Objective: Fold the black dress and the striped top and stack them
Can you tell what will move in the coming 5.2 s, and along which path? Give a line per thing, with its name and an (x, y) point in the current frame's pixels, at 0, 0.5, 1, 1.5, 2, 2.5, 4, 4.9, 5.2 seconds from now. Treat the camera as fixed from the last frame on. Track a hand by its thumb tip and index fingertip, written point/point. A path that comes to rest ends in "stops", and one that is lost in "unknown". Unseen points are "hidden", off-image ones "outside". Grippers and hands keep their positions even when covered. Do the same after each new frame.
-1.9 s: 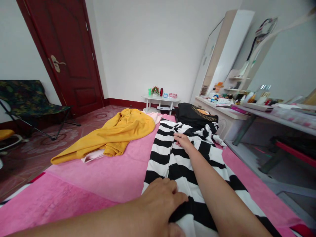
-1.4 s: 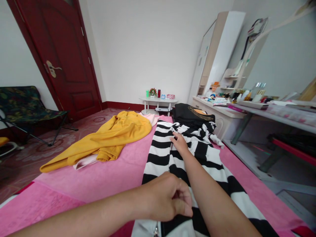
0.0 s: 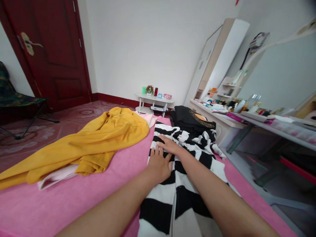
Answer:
black and white striped top: (182, 176) (192, 185) (191, 180) (195, 200) (186, 198) (185, 199) (177, 172) (185, 199) (189, 193)
left hand: (172, 162)/(172, 152) (173, 163)/(172, 152) (173, 163)/(173, 152) (163, 146)/(163, 141) (159, 144)/(160, 139) (166, 156)/(165, 144) (168, 132)/(166, 127) (157, 176)/(163, 163) outside/(183, 218)
right hand: (157, 142)/(157, 136) (216, 152)/(219, 152) (255, 127)/(260, 125) (219, 115)/(213, 107) outside (179, 187)/(175, 182) (171, 151)/(168, 142) (184, 179)/(176, 165) (208, 231)/(193, 199)

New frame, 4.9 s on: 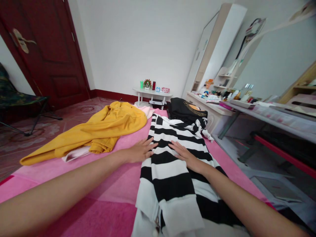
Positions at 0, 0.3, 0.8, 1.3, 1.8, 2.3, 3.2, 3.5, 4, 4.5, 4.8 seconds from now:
black and white striped top: (175, 168) (174, 157) (177, 157) (183, 158) (183, 155) (181, 163) (185, 166) (178, 162) (166, 157) (169, 158) (169, 164)
left hand: (153, 153)/(158, 144) (154, 190)/(169, 170) (157, 200)/(164, 204) (178, 152)/(176, 140) (178, 152)/(176, 140) (174, 152)/(180, 149) (162, 127)/(170, 126) (166, 109)/(171, 110) (147, 112)/(152, 113) (169, 128)/(170, 125) (182, 153)/(179, 153)
right hand: (174, 154)/(169, 145) (186, 179)/(178, 162) (193, 187)/(177, 184) (202, 136)/(203, 128) (207, 131)/(208, 133) (191, 93)/(193, 79) (232, 179)/(220, 167) (219, 169)/(207, 156) (183, 177)/(178, 158) (181, 209)/(170, 202) (190, 140)/(189, 140)

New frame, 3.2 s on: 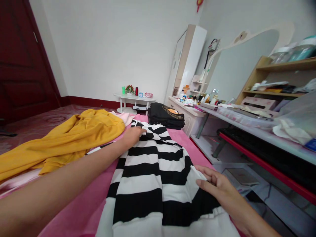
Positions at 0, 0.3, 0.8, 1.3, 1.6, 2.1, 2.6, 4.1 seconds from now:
black and white striped top: (158, 172) (150, 169) (139, 166) (138, 167) (144, 172) (147, 163) (149, 158) (146, 180)
left hand: (138, 133)/(146, 131) (140, 115)/(146, 116) (121, 119)/(128, 119) (144, 134)/(146, 130) (157, 159)/(155, 159) (156, 154)/(155, 142) (157, 152)/(152, 143) (144, 148)/(149, 146)
right hand: (195, 178)/(188, 168) (180, 171)/(175, 159) (148, 186)/(149, 165) (133, 229)/(126, 221) (164, 144)/(164, 144) (153, 126)/(151, 119) (152, 128)/(152, 121) (149, 140)/(149, 135)

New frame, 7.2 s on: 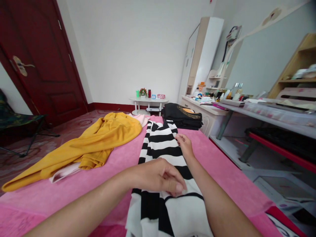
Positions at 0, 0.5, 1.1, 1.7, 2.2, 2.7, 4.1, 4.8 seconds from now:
black and white striped top: (164, 161) (164, 162) (165, 176) (164, 175) (159, 173) (156, 164) (165, 159) (166, 160)
left hand: (187, 186)/(189, 189) (181, 213)/(180, 201) (139, 172)/(153, 161) (136, 208)/(154, 192) outside (170, 131)/(165, 126) (171, 140)/(170, 131) (167, 136)/(166, 137)
right hand: (177, 136)/(176, 135) (174, 141)/(173, 136) (174, 142)/(177, 137) (172, 142)/(176, 137) (172, 156)/(169, 147) (171, 162)/(166, 162) (171, 128)/(174, 128) (177, 130)/(179, 129)

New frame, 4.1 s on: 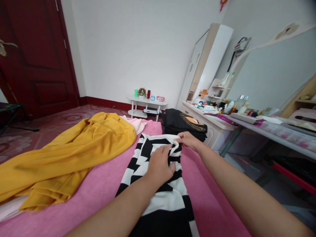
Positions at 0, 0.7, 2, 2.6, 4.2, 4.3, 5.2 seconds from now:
black and white striped top: (163, 188) (162, 185) (157, 189) (154, 197) hidden hidden (155, 159)
left hand: (173, 162)/(173, 149) (168, 155)/(165, 153) (162, 155)/(158, 146) (156, 155)/(143, 141) unknown
right hand: (172, 142)/(177, 143) (179, 143)/(181, 143) (164, 144)/(168, 139) (163, 156)/(175, 147) unknown

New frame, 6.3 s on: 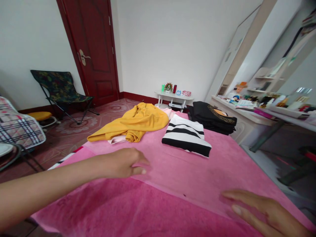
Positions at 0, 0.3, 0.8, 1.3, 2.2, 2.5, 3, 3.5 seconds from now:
black and white striped top: (186, 136) (186, 136) (186, 136) (186, 136) (188, 139) (207, 104) (191, 137) (192, 137)
left hand: (146, 173)/(155, 168) (168, 191)/(177, 178) (186, 137)/(189, 129) (191, 136)/(190, 128) (181, 121)/(174, 112) (187, 104)/(185, 86) (172, 140)/(178, 140) (171, 138)/(178, 140)
right hand: (236, 211)/(225, 192) (190, 184)/(186, 182) (190, 129)/(188, 123) (188, 120)/(186, 117) (195, 127)/(199, 126) (214, 109)/(221, 103) (207, 146)/(203, 142) (200, 134)/(195, 130)

